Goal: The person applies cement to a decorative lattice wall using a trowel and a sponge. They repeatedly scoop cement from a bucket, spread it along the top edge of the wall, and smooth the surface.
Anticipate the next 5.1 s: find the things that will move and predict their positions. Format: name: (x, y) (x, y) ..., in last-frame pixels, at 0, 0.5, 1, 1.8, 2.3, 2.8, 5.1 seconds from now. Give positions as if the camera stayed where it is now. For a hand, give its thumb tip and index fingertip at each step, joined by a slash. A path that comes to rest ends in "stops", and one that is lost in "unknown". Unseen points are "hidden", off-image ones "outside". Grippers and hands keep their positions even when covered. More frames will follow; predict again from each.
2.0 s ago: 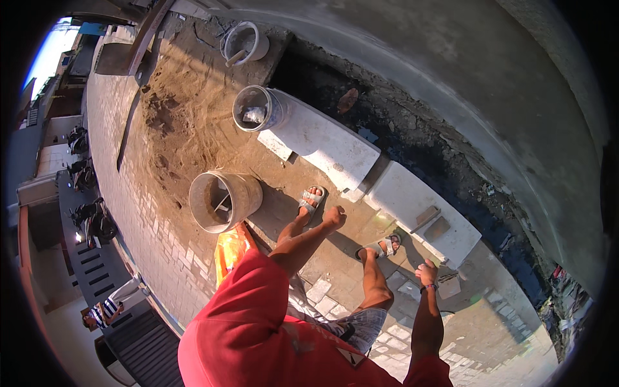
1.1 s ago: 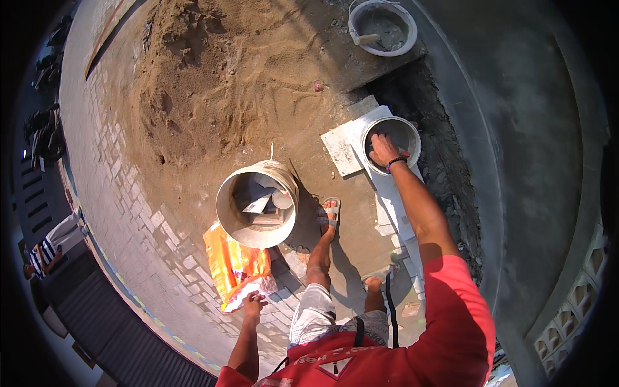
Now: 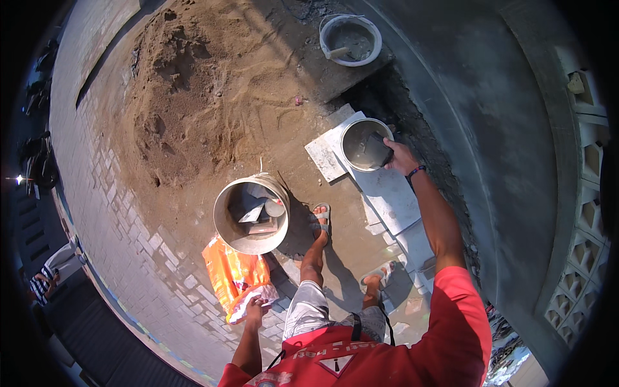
dark rectangular sponge block with a pale, cement-smeared back: (378, 150) (506, 234) (466, 309) outside hidden hidden hidden
left hand: (260, 300)/(261, 297) (249, 247)/(249, 243) (273, 221)/(274, 213) (288, 257)/(289, 251) (335, 202)/(332, 196) (377, 180)/(376, 176) unknown
right hand: (384, 139)/(379, 143) (512, 232)/(495, 214) (445, 309)/(466, 291) outside/(480, 375) (398, 314)/(403, 311) (392, 341)/(393, 338) (423, 332)/(428, 336)

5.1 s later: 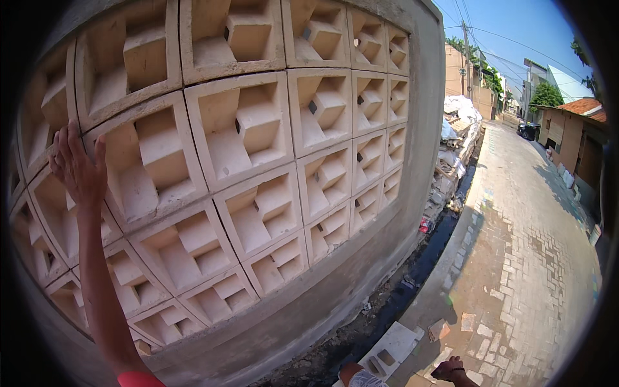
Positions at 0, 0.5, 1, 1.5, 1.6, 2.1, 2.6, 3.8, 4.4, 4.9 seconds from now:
dark rectangular sponge block with a pale, cement-smeared back: hidden (349, 46) outside outside outside outside outside outside outside hidden
left hand: (94, 136)/(71, 119) (107, 156)/(73, 140) (107, 160)/(74, 144) unknown
right hand: (435, 372)/(443, 360) (349, 60)/(357, 38) outside outside outside outside outside outside outside unknown

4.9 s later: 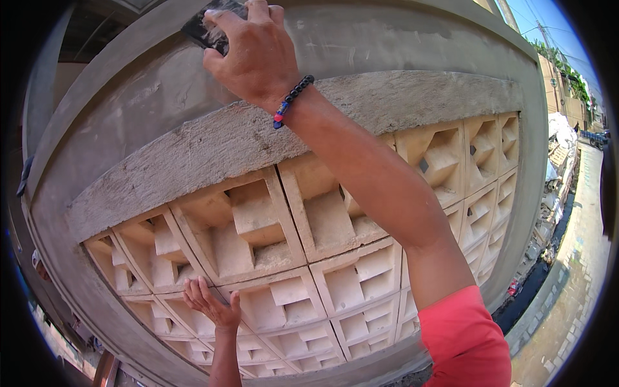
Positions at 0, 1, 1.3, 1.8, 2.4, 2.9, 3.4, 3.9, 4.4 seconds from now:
dark rectangular sponge block with a pale, cement-smeared back: (215, 26) hidden hidden outside (449, 28) (382, 10) (437, 14) hidden hidden
left hand: (236, 293)/(199, 279) (236, 294)/(198, 280) (235, 296)/(197, 282) (229, 296)/(191, 282) (231, 294)/(194, 280) (230, 296)/(194, 280) stops
right hand: (230, 41)/(234, 15) outside outside outside (445, 33)/(450, 17) (379, 15)/outside (431, 10)/outside outside outside

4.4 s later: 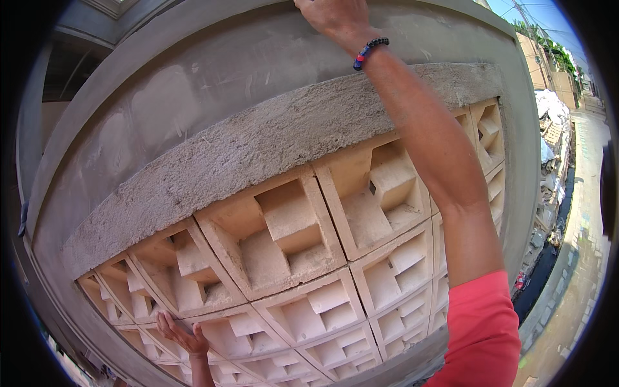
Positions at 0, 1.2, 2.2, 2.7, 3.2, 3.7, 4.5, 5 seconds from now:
dark rectangular sponge block with a pale, cement-smeared back: hidden (350, 8) (289, 17) (211, 37) (135, 85) outside outside (212, 13)
left hand: (197, 325)/(164, 313) (198, 325)/(166, 312) (205, 324)/(171, 311) (213, 321)/(178, 309) stops
right hand: outside (347, 12)/outside (289, 23)/(300, 3) (206, 51)/(217, 26) (131, 108)/(134, 80) (261, 9)/outside (218, 1)/outside (202, 20)/outside

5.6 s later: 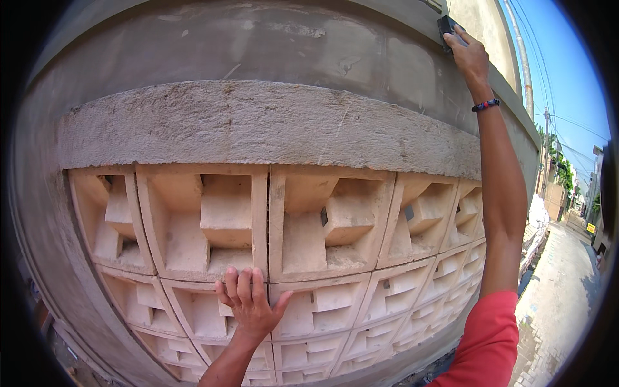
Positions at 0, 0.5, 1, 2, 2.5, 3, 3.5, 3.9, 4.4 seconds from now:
dark rectangular sponge block with a pale, cement-smeared back: (450, 31) (408, 6) (454, 37) (479, 47) (477, 63) (424, 37) (477, 60) (493, 79) (455, 45)
left hand: (285, 293)/(253, 272) (289, 294)/(256, 272) (290, 294)/(259, 272) (285, 294)/(251, 271) (276, 295)/(240, 272) (272, 296)/(235, 274) (274, 293)/(236, 269) (263, 296)/(222, 273) (250, 296)/(211, 273)
right hand: (437, 31)/(444, 22) (407, 10)/outside (445, 36)/(455, 29) (465, 39)/(476, 39) (471, 62)/(479, 55) (432, 38)/(437, 26) (470, 61)/(475, 54) (492, 74)/(495, 69) (464, 58)/(465, 46)

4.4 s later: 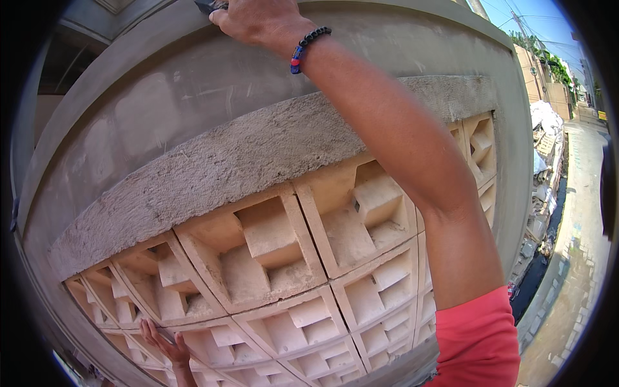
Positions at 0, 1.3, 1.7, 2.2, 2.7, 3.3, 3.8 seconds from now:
dark rectangular sponge block with a pale, cement-smeared back: (210, 6) (363, 12) (298, 15) (188, 49) (95, 115) (167, 68) (106, 125)
left hand: (177, 335)/(147, 321) (181, 335)/(150, 320) (185, 332)/(154, 319) (193, 333)/(161, 317) (198, 341)/(170, 320) (200, 340)/(171, 319) (192, 339)/(167, 320)
right hand: (231, 6)/outside (357, 18)/(367, 1) (289, 26)/(301, 4) (176, 67)/(189, 36) (94, 133)/(97, 106) (155, 89)/(169, 55) (110, 144)/(106, 115)

